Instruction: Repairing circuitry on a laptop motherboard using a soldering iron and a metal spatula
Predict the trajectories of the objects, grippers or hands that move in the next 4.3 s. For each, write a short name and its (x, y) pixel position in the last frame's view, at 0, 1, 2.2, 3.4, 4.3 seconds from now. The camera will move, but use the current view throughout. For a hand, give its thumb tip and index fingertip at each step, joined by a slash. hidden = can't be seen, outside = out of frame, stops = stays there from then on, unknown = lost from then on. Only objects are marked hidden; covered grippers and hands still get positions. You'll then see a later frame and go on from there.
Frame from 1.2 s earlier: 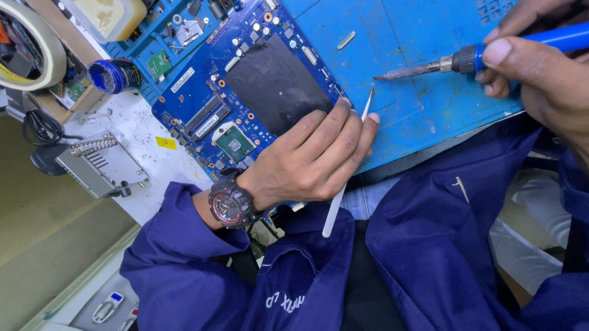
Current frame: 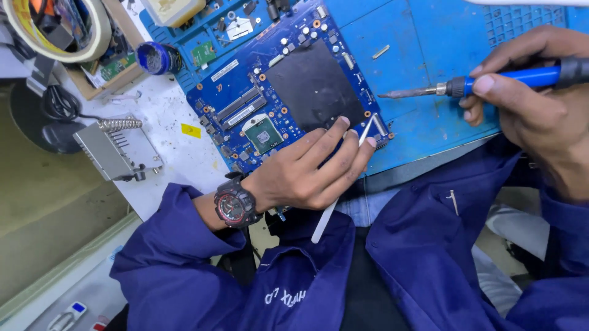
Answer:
metal tweezers: (341, 180) (332, 180) stops
blue laptop motherboard: (289, 101) (274, 102) stops
left hand: (370, 153)/(372, 143) (349, 153)/(358, 140) stops
right hand: (474, 74)/(483, 68) (466, 84)/(472, 77) (480, 83)/(485, 71) stops

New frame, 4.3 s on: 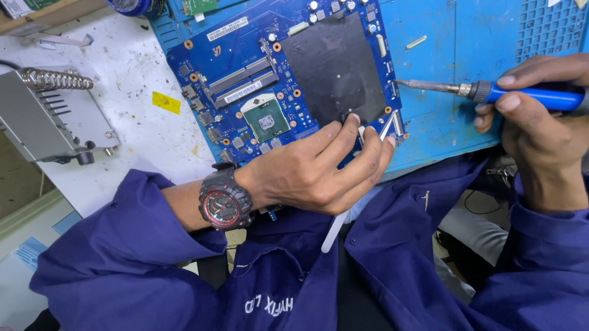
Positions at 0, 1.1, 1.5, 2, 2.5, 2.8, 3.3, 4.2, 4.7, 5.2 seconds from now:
right hand: (499, 92)/(500, 82) (502, 95)/(503, 88) (499, 90)/(500, 82) (499, 91)/(499, 84) (500, 93)/(500, 87) (510, 92)/(513, 84) (498, 88)/(499, 85) (499, 86)/(501, 85) (498, 87)/(501, 85) (502, 89)/(507, 81)

